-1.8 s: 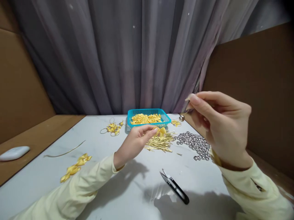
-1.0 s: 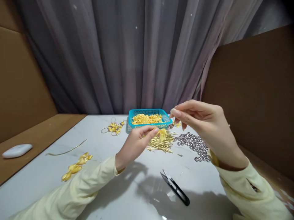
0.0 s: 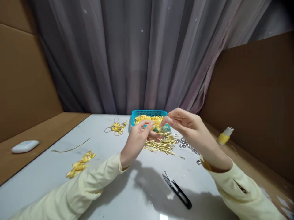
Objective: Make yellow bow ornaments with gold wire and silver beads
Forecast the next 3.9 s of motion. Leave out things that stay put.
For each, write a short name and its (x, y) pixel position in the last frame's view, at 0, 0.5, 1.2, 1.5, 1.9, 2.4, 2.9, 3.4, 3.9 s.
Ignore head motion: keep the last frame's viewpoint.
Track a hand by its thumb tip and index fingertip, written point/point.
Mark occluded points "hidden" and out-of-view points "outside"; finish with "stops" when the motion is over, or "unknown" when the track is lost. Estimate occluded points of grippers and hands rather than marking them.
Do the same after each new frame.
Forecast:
yellow ribbon bow: (157, 126) (156, 129) (161, 133) (163, 135) (167, 138) (170, 141) (174, 140) stops
silver bead: (164, 139) hidden hidden hidden (160, 146) hidden hidden hidden hidden
left hand: (155, 122)/(157, 125) (157, 126)/(157, 132) (159, 129)/(160, 136) (162, 131)/(163, 136) (164, 133)/(164, 142) (169, 136)/(171, 143) (177, 144)/(175, 143) (173, 141)/(172, 143) (174, 143)/(174, 140)
right hand: (168, 121)/(168, 126) (159, 129)/(158, 134) (172, 123)/(171, 126) (176, 118)/(173, 122) (175, 118)/(174, 122) (177, 114)/(178, 119) (180, 110)/(179, 116) (189, 108)/(189, 113) (193, 106)/(194, 112)

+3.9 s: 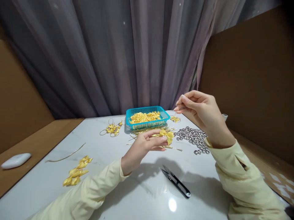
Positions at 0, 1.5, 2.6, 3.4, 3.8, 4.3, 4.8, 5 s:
yellow ribbon bow: (166, 136) (168, 139) (167, 153) stops
silver bead: hidden (166, 142) (165, 157) stops
left hand: (167, 137)/(168, 134) (166, 136)/(167, 140) (166, 149)/(167, 153) (167, 151)/(168, 154) (168, 149)/(168, 152) (167, 150)/(168, 158) stops
right hand: (181, 98)/(183, 103) (183, 103)/(183, 109) (181, 151)/(178, 156) (177, 152)/(182, 160) (178, 149)/(178, 156) stops

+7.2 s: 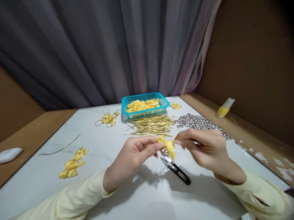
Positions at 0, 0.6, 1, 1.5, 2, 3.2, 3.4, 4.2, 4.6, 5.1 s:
silver bead: (165, 152) (162, 153) (164, 153) (166, 156) (165, 158) (167, 150) (167, 150) (163, 150) (167, 153) (174, 161)
left hand: (164, 144)/(167, 154) (160, 144)/(163, 152) (162, 144)/(166, 155) (163, 151)/(166, 156) (161, 152)/(164, 157) (162, 145)/(165, 163) (162, 146)/(169, 159) (159, 148)/(165, 156) (160, 150)/(165, 159) (162, 154)/(168, 166)
right hand: (182, 138)/(180, 148) (185, 144)/(177, 150) (178, 141)/(177, 149) (176, 141)/(178, 149) (180, 143)/(179, 151) (171, 141)/(173, 146) (171, 140)/(173, 144) (175, 140)/(175, 145) (171, 144)/(174, 153) (176, 147)/(176, 159)

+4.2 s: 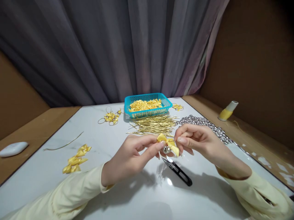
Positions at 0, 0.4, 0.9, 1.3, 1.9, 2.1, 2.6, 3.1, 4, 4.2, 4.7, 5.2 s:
yellow ribbon bow: (169, 143) (168, 144) (169, 149) (169, 152) (168, 148) (168, 146) (166, 143) (166, 142) (167, 143) stops
silver bead: (167, 150) (170, 152) (178, 160) (179, 165) (170, 161) (172, 158) (173, 156) hidden hidden hidden (185, 150) hidden
left hand: (162, 147)/(168, 155) (164, 149)/(169, 158) (166, 153)/(171, 165) (168, 157)/(173, 170) (167, 149)/(167, 163) (166, 145)/(167, 158) (164, 144)/(167, 158) (164, 142)/(165, 155) (164, 144)/(167, 157) (167, 146)/(168, 160) (163, 145)/(167, 155) (158, 148)/(169, 149)
right hand: (178, 140)/(178, 145) (174, 143)/(177, 153) (179, 147)/(179, 159) (178, 152)/(177, 163) (184, 156)/(173, 164) (186, 157)/(175, 162) (184, 153)/(175, 160) (188, 156)/(177, 161) (182, 144)/(177, 153) (185, 147)/(177, 158) (179, 140)/(185, 148) (180, 135)/(183, 143)

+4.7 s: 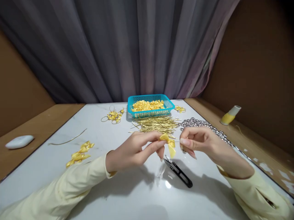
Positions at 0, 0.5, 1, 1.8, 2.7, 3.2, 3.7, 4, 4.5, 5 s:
yellow ribbon bow: (169, 142) (168, 144) (163, 139) (162, 141) (164, 143) (162, 141) (167, 140) (165, 140) (161, 137) (161, 133)
silver bead: (184, 151) hidden hidden hidden hidden hidden (180, 147) (178, 147) (176, 146) (173, 146)
left hand: (163, 144)/(167, 154) (158, 147)/(170, 149) (156, 145)/(166, 141) (160, 140)/(162, 148) (160, 142)/(165, 151) (157, 142)/(162, 147) (160, 145)/(169, 145) (159, 144)/(165, 148) (156, 142)/(162, 146) (154, 136)/(160, 135)
right hand: (180, 140)/(185, 149) (181, 136)/(183, 143) (175, 133)/(173, 145) (175, 134)/(170, 137) (171, 139)/(163, 130) (173, 143)/(164, 131) (177, 136)/(170, 127) (174, 141)/(168, 136) (167, 150)/(157, 136) (170, 142)/(169, 140)

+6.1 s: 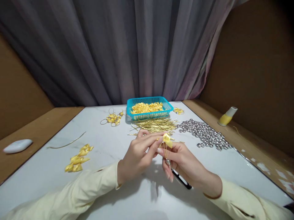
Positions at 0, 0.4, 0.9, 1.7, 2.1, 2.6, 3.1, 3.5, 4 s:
yellow ribbon bow: (167, 140) (168, 143) (166, 137) (165, 134) (166, 133) (164, 134) (165, 136) (167, 139) (167, 141)
silver bead: (168, 162) (162, 162) (166, 160) (163, 149) (162, 143) (166, 151) (168, 161) (168, 163) (170, 165)
needle with yellow thread: (165, 152) (163, 151) (165, 150) (157, 145) (159, 144) (163, 144) (165, 149) (166, 152) (167, 153)
left hand: (160, 142)/(167, 143) (159, 146)/(169, 145) (157, 140)/(163, 142) (156, 138)/(165, 139) (157, 137)/(166, 137) (155, 137)/(163, 137) (155, 139)/(165, 140) (157, 143)/(167, 144) (157, 145)/(168, 146)
right hand: (158, 150)/(157, 156) (156, 153)/(156, 159) (159, 154)/(159, 158) (158, 153)/(158, 158) (167, 140)/(163, 136) (165, 144)/(158, 146) (159, 153)/(152, 149) (156, 154)/(156, 157) (157, 159)/(162, 163)

